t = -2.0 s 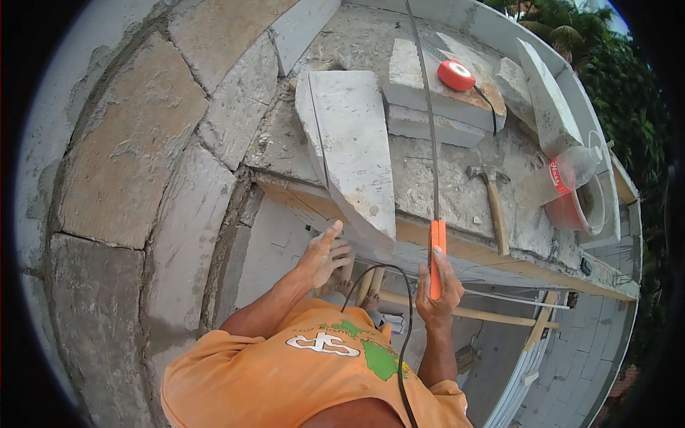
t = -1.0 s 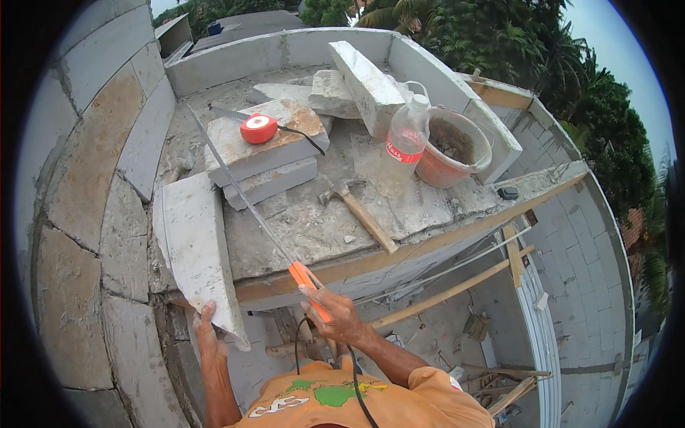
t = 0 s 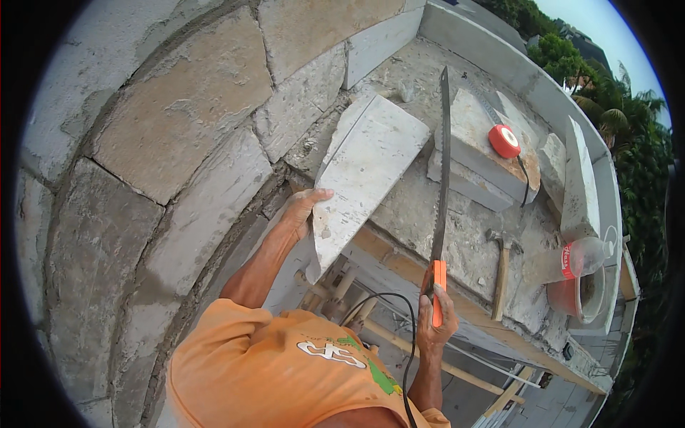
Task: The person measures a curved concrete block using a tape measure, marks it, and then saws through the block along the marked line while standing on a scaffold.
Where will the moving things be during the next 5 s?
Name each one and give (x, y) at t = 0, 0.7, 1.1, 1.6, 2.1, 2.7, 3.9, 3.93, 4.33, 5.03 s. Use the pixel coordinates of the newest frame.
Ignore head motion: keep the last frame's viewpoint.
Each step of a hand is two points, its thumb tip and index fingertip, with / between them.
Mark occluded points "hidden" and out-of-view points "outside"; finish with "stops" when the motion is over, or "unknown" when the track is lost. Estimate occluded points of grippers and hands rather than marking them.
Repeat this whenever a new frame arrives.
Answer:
curved white concrete block: (364, 171) (368, 157) (367, 160) (354, 160) (345, 154) (344, 134) (336, 143) (337, 144) (344, 140) (344, 144)
hand saw with orange handle: (443, 203) (448, 203) (445, 207) (450, 210) (432, 203) (425, 205) (421, 201) (422, 201) (435, 171) (428, 206)
left hand: (331, 193)/(336, 192) (324, 204)/(297, 153) (320, 217)/(293, 168) (300, 204)/(277, 161) (295, 205)/(270, 164) (299, 181)/(276, 139) (375, 108)/(363, 77) (375, 108)/(367, 78) (375, 116)/(378, 88) (377, 118)/(379, 90)
right hand: (425, 300)/(437, 287) (426, 303)/(438, 290) (429, 303)/(454, 286) (439, 304)/(453, 285) (437, 283)/(445, 259) (442, 277)/(439, 254) (441, 273)/(434, 251) (439, 273)/(433, 251) (452, 226)/(443, 208) (456, 251)/(446, 232)

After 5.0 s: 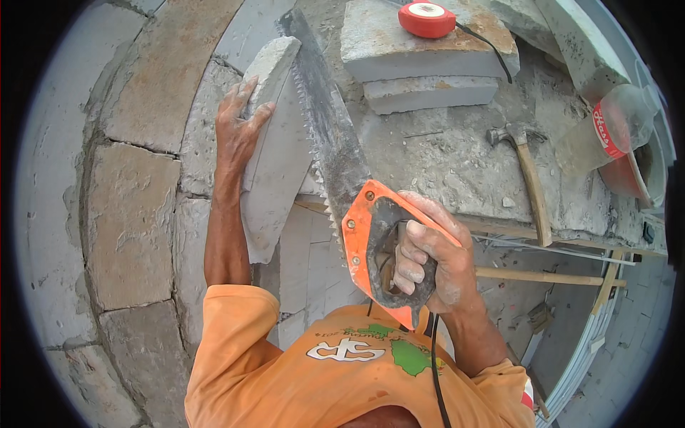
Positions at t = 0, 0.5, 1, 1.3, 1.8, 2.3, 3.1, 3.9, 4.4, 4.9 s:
curved white concrete block: (275, 144) (279, 141) (267, 148) (270, 136) (276, 131) (281, 121) (261, 138) (262, 138) (281, 158) (285, 168)
hand saw with orange handle: (345, 177) (342, 154) (322, 117) (315, 117) (330, 139) (327, 124) (260, 116) (256, 106) (223, 120) (219, 135)
left hand: (270, 108)/(253, 82) (273, 111)/(260, 81) (243, 208)/(201, 174) (270, 225)/(223, 202) (268, 211)/(226, 193) (271, 204)/(232, 186) (269, 192)/(234, 182) (262, 192)/(232, 183) (283, 194)/(261, 191) (283, 213)/(269, 199)
right hand: (412, 215)/(398, 189) (401, 183)/(388, 162) (386, 151)/(372, 134) (381, 148)/(367, 130) (396, 180)/(383, 157) (386, 183)/(378, 155) (295, 131)/(298, 115) (307, 93)/(311, 100) (235, 100)/(236, 105) (226, 93)/(230, 100)

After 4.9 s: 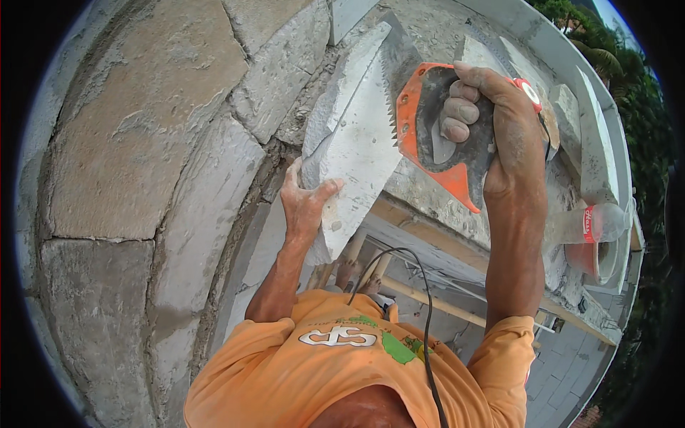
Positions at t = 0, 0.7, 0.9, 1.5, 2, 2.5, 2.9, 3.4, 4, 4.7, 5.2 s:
curved white concrete block: (353, 139) (363, 130) (389, 130) (541, 206) (521, 311) (436, 312) (411, 290) (406, 281) (389, 282) (395, 276) (396, 277)
hand saw with orange handle: (412, 86) (560, 244) (561, 248) hidden outside (425, 415) (377, 384) (385, 374) (390, 346) (395, 314) (397, 312)
left hand: (338, 182)/(309, 160) (323, 237)/(279, 187) (356, 238)/(306, 182) (442, 279)/(424, 202) (449, 313)/(481, 271) (422, 302)/(439, 285) (400, 283)/(415, 271) (395, 275)/(412, 263) (386, 274)/(399, 267) (401, 273)/(412, 269) (404, 273)/(414, 271)
right hand: (470, 72)/(463, 77) (637, 298)/(617, 256) (590, 358)/(601, 262) unknown

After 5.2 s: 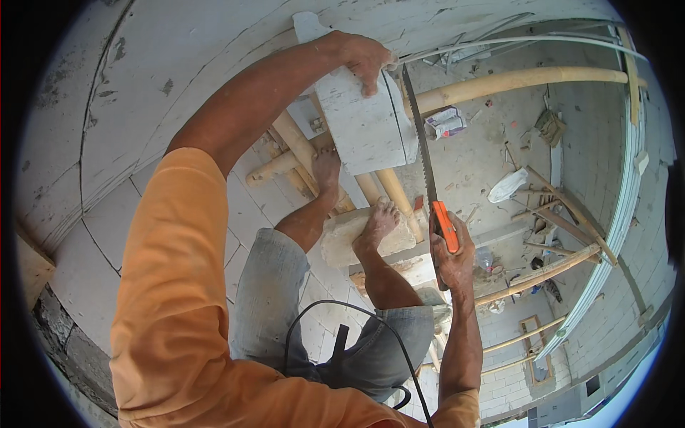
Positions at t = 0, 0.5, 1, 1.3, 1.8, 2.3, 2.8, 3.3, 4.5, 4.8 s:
curved white concrete block: (362, 112) (357, 112) (361, 124) (362, 132) (367, 127) (393, 152) (383, 127) (385, 111) (381, 111) (390, 113)
hand saw with orange handle: (429, 182) (442, 124) (428, 115) (420, 139) (421, 122) (445, 152) (454, 147) (460, 171) (431, 189) (434, 196)
left hand: (364, 92)/(389, 67) (351, 99)/(379, 71) (368, 123)/(401, 99) (368, 144)/(404, 120) (345, 109)/(345, 31) (447, 135)/(437, 48) (389, 75)/outside (363, 39)/(347, 4) (339, 47)/(321, 16) (366, 46)/(350, 18)
right hand: (434, 235)/(448, 212) (409, 163)/(430, 138) (399, 163)/(427, 115) (399, 171)/(414, 121) (402, 171)/(415, 128) (425, 157)/(429, 124) (448, 195)/(470, 166) (448, 236)/(465, 221) (434, 268)/(453, 250) (432, 270)/(451, 251)

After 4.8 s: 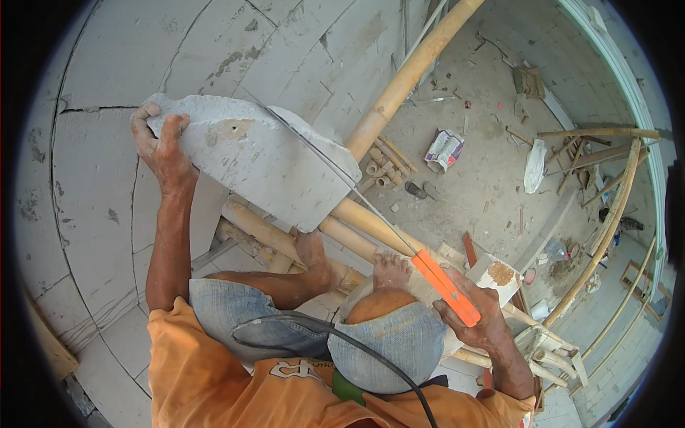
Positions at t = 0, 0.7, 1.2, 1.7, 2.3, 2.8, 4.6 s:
curved white concrete block: (262, 158) (273, 161) (276, 159) (272, 158) (280, 164) (278, 174) (296, 169)
hand saw with orange handle: (380, 216) (384, 216) (382, 218) (393, 224) (373, 213) (364, 206) (374, 197)
left hand: (181, 121)/(164, 111) (185, 125)/(172, 116) (201, 124)/(198, 119) (189, 123)/(172, 119) (207, 147)/(162, 97) (230, 170)/(225, 99) (249, 158)/(266, 104)
right hand: (437, 311)/(446, 273) (432, 294)/(435, 250) (434, 304)/(438, 264) (440, 302)/(442, 265) (419, 296)/(425, 259) (418, 288)/(419, 253) (411, 266)/(412, 231)

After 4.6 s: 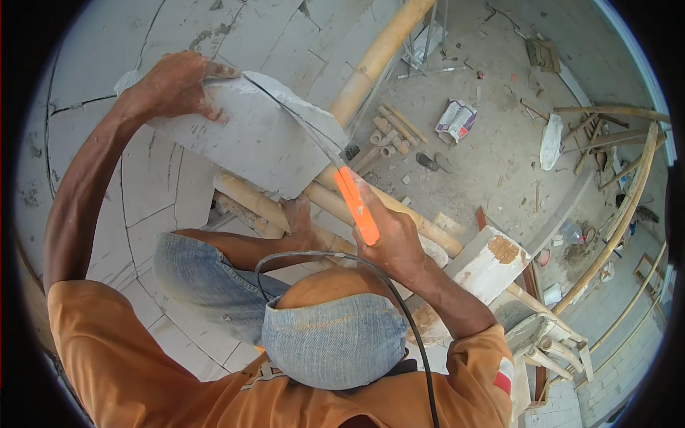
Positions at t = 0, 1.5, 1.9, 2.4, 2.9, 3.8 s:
curved white concrete block: (252, 134) (240, 135) (242, 132) (242, 139) (242, 142) (238, 149)
left hand: (204, 128)/(218, 77) (221, 130)/(219, 81) (233, 118)/(222, 91) (229, 125)/(216, 98) (221, 131)/(206, 102) (224, 142)/(219, 102)
right hand: (377, 232)/(374, 191) (362, 231)/(356, 198) (371, 231)/(367, 201) (378, 234)/(372, 194) (376, 228)/(368, 191) (385, 251)/(376, 213)

